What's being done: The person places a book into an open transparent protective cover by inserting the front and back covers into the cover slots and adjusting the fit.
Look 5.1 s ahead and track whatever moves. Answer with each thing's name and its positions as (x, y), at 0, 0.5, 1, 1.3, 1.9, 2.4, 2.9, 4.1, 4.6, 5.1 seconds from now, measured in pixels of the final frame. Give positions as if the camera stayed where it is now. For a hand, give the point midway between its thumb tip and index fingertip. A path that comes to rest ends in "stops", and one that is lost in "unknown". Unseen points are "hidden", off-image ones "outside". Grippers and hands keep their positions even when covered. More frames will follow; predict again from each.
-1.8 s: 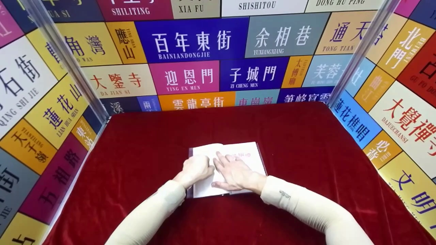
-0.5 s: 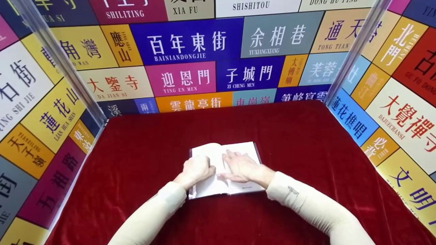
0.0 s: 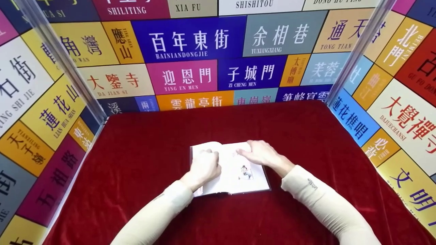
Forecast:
white paperback book: (228, 168) (229, 167) (230, 167) (230, 167) (230, 166) (227, 165) (226, 166) (218, 168) stops
left hand: (220, 161) (236, 168) (240, 175) (240, 175) (239, 175) (240, 171) (244, 166) (237, 138) (234, 139) (233, 139)
right hand: (246, 145) (253, 146) (256, 144) (259, 144) (258, 143) (255, 148) (254, 147) (235, 142) stops

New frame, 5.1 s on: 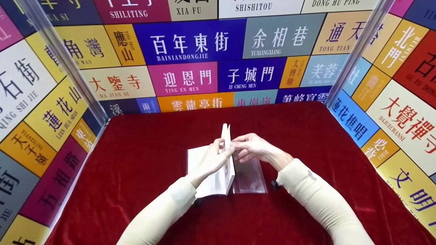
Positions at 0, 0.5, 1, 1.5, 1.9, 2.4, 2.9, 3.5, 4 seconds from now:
left hand: (233, 140) (229, 140) (224, 143) (215, 148) (209, 147) (203, 151) (197, 154) (195, 157) (195, 164)
right hand: (233, 142) (235, 142) (242, 146) (238, 148) stops

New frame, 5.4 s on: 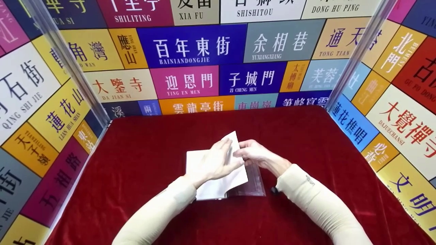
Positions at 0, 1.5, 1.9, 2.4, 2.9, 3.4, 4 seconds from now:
left hand: (240, 147) (242, 155) (240, 156) unknown

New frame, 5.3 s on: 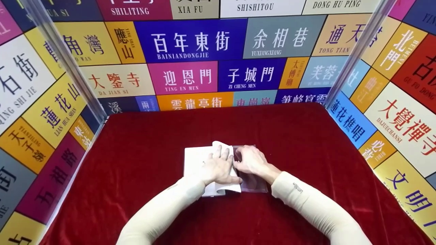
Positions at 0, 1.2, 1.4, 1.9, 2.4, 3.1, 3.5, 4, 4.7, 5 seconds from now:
left hand: (241, 164) (240, 165) (241, 164) (239, 162) (240, 162) (243, 162) (243, 162) (245, 163) (240, 158) (232, 157)
right hand: (241, 157) (242, 159) (241, 159) (241, 161) (243, 161) (243, 160) (244, 161) (244, 161) (245, 160) (250, 158)

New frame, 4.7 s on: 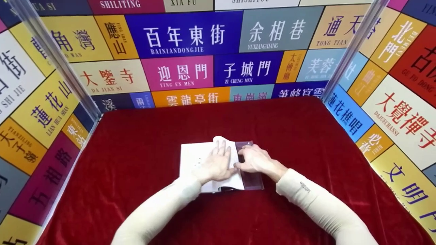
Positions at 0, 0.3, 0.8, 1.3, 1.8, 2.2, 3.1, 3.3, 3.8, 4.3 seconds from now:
transparent plastic book cover: (240, 168) (240, 168) (243, 168) (243, 168) (244, 170) (243, 167) (239, 163) (239, 162) (233, 161) (220, 161)
left hand: (237, 154) (229, 153) (228, 155) (228, 158) (234, 160) (228, 155) (226, 156) (226, 155) (222, 154) (221, 155)
right hand: (242, 156) (247, 154) (254, 147) (255, 149) (254, 151) (251, 153) (241, 149) (239, 150) (233, 149) (223, 147)

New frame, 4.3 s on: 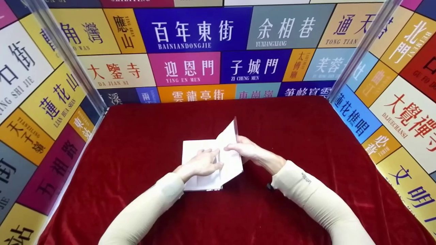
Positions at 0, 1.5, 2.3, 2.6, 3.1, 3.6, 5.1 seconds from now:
white paperback book: (213, 162) (202, 164) (201, 164) (201, 165) (202, 166) (200, 165) (197, 159)
transparent plastic book cover: (225, 158) (202, 166) (200, 165) (200, 166) (201, 166) (200, 166) (197, 159)
left hand: (225, 152) (197, 141) (190, 147) (189, 148) (191, 154) (190, 155) (213, 155)
right hand: (228, 144) (212, 148) (223, 147) (223, 148) (224, 146) (224, 145) (212, 138)

